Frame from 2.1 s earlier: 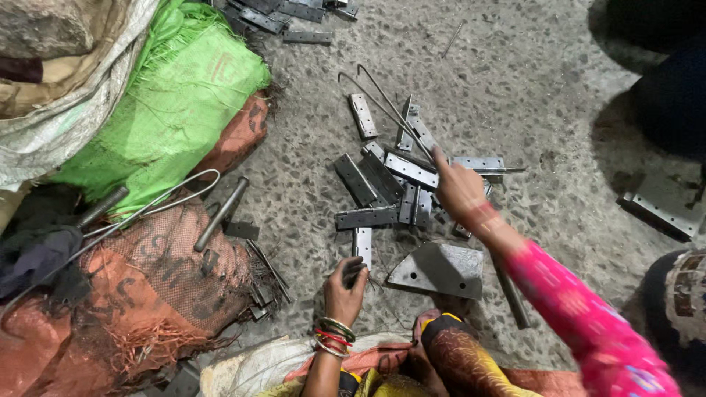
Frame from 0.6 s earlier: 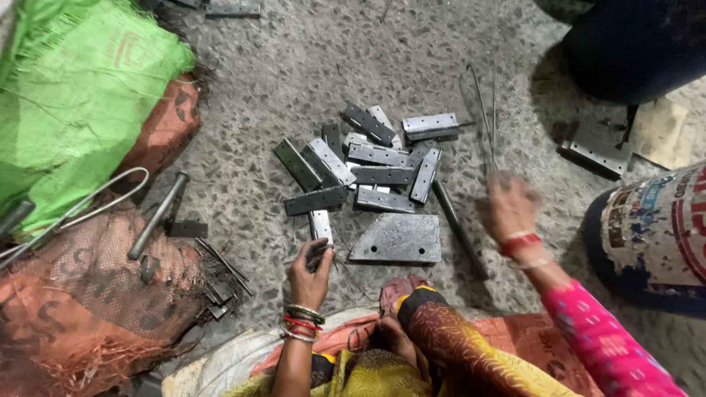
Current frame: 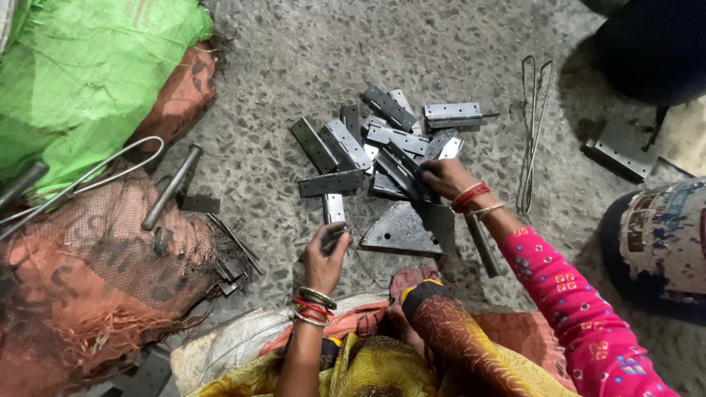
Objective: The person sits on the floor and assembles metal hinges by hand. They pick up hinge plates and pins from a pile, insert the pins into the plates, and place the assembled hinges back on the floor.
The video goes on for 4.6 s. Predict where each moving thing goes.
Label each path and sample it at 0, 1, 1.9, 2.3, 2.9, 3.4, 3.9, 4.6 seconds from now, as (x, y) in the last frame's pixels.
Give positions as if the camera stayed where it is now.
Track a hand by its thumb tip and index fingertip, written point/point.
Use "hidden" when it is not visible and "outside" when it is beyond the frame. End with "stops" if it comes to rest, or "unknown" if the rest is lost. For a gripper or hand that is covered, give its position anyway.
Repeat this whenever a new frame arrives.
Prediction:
stack of steel hinges: (399, 174) (302, 244) (314, 234) (306, 244) (311, 245) (305, 249) (310, 248) (292, 249)
steel hinge with pin: hidden hidden (392, 192) (415, 182) (308, 29) stops
left hand: (346, 234)/(343, 226) (302, 228)/(303, 220) (286, 230)/(306, 213) (311, 231)/(319, 227) (314, 232)/(314, 226) (311, 240)/(309, 232) (312, 235)/(305, 225) (287, 234)/(284, 234)
right hand: (423, 174)/(420, 168) (348, 184)/(347, 179) (354, 224)/(354, 214) (406, 197)/(408, 187) (409, 191)/(402, 173) (407, 235)/(400, 218) (325, 210)/(341, 200) (375, 208)/(366, 189)

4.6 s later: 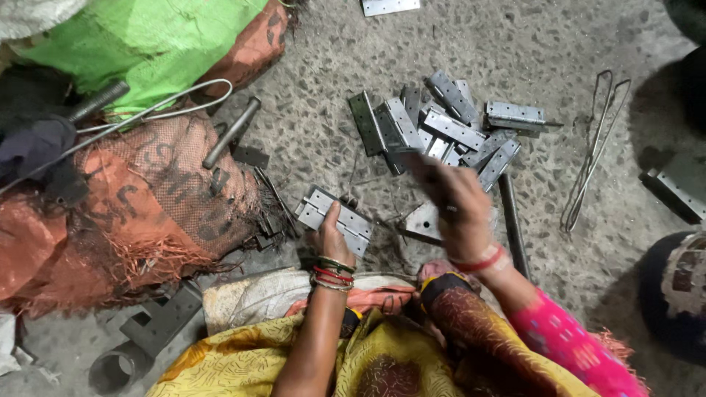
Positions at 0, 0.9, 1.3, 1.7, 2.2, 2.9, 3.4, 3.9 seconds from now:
stack of steel hinges: (334, 221) (361, 221) (356, 219) (352, 216) (360, 222) (359, 217) (360, 216) (380, 222)
steel hinge with pin: (367, 122) (367, 122) (367, 122) (378, 129) (389, 135) (478, 60) stops
left hand: (333, 205)/(327, 205) (366, 210)/(361, 205) (358, 207)/(348, 201) (341, 201)/(349, 198) (352, 215)/(354, 209) (355, 207)/(357, 201) (352, 204)/(355, 198) (371, 213)/(376, 203)
right hand: (437, 193)/(434, 172) (383, 147)/(397, 143) (379, 143)/(381, 126) (396, 160)/(397, 150) (399, 135)/(410, 124) (380, 154)/(399, 144) (388, 156)/(392, 150) (486, 161)/(515, 159)

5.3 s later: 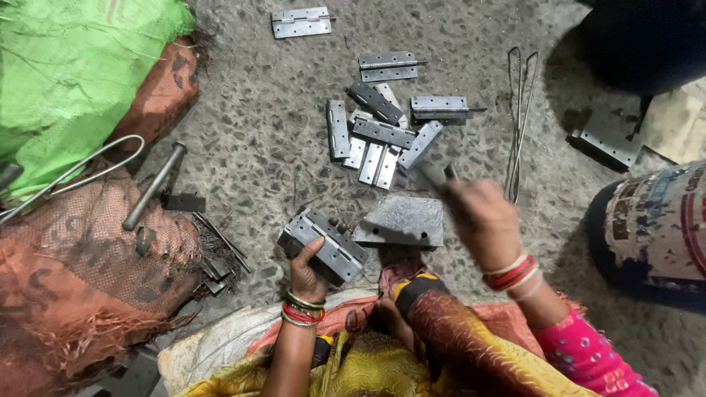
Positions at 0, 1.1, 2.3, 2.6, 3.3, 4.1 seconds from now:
steel striking rod: (452, 179) (452, 179) (678, 244) (483, 187) (459, 205) (501, 205)
stack of steel hinges: (324, 247) (345, 245) (411, 208) stops
left hand: (320, 241)/(319, 224) (346, 235)/(348, 226) (429, 216)/(404, 189) stops
right hand: (449, 202)/(449, 193) (364, 247)/(364, 225) (546, 240)/(543, 227) (499, 237)/(492, 223) (478, 247)/(481, 223) (515, 257)/(516, 236)

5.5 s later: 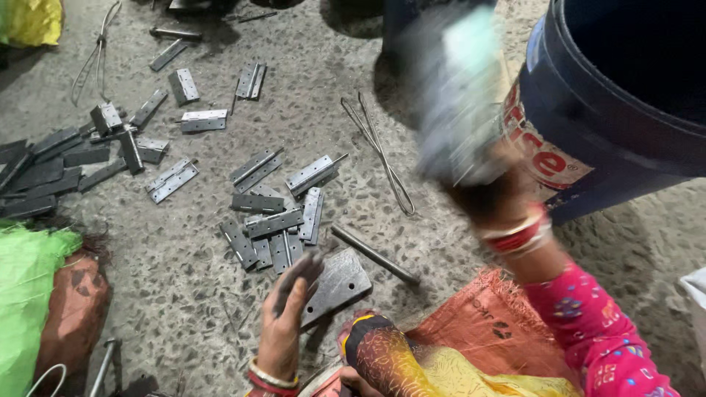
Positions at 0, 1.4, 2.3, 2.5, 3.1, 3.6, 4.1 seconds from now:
stack of steel hinges: hidden (267, 282) (259, 318) (270, 326) (281, 323) (272, 330) (267, 329)
left hand: (299, 283)/(305, 261) (251, 309)/(266, 300) (240, 320)/(253, 306) (253, 313)/(265, 306) (262, 310)/(271, 306) (257, 318)/(266, 308) (260, 315)/(260, 312)
right hand: (490, 161)/(466, 138) (283, 263)/(289, 265) (267, 270)/(268, 255) (284, 242)/(292, 232) (319, 178)/(326, 167) (286, 250)/(293, 242) (290, 229)/(305, 212)

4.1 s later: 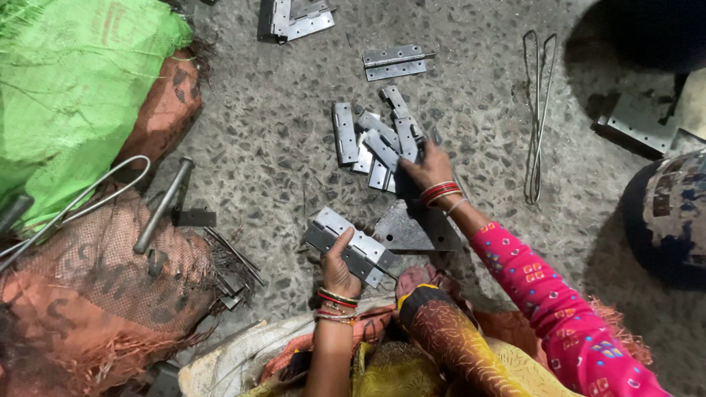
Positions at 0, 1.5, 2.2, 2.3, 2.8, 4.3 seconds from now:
folded steel hinge: (366, 143) (366, 143) (369, 136) (367, 135) (403, 212) hidden
right hand: (401, 161)/(423, 151) (393, 162)/(389, 157) (362, 142)/(382, 132) (362, 139)/(378, 130) (430, 222)/(417, 196) (430, 211)/(419, 184)

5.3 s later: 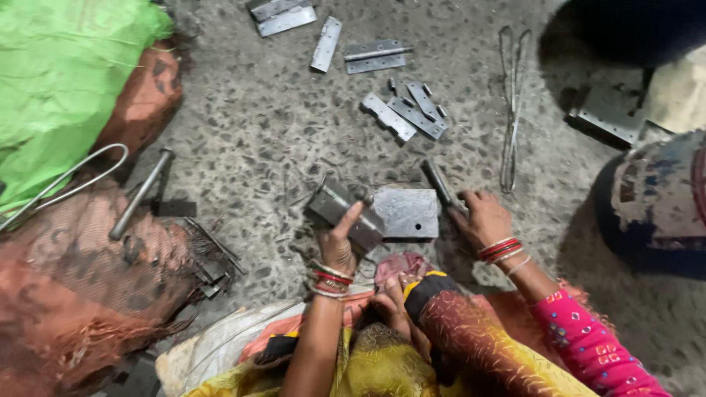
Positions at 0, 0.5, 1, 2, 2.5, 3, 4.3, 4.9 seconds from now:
steel striking rod: (446, 193) (460, 192) (417, 198) (430, 183) (450, 198) (458, 207) stops
stack of steel hinges: (346, 212) (400, 200) (407, 192) (402, 198) (381, 202) (440, 206) hidden hidden
single hinge plate: (388, 116) (388, 116) (388, 116) (388, 116) (388, 116) (388, 116) (382, 127) (314, 224)
single hinge plate: (416, 118) (416, 118) (416, 118) (416, 118) (416, 118) (416, 118) (416, 118) (401, 116)
left hand: (360, 209)/(353, 203) (421, 206)/(398, 185) (422, 202)/(404, 178) (423, 204)/(403, 184) (392, 199)/(383, 201) (452, 182)/(450, 172) (350, 211)/(355, 207) (282, 206)/(328, 190)
right hand: (448, 213)/(463, 203) (473, 217)/(476, 220) (458, 226)/(458, 216) (461, 210)/(458, 204) (451, 226)/(463, 207) (462, 231)/(439, 215) (390, 146)/(399, 136) (408, 125)/(414, 123)

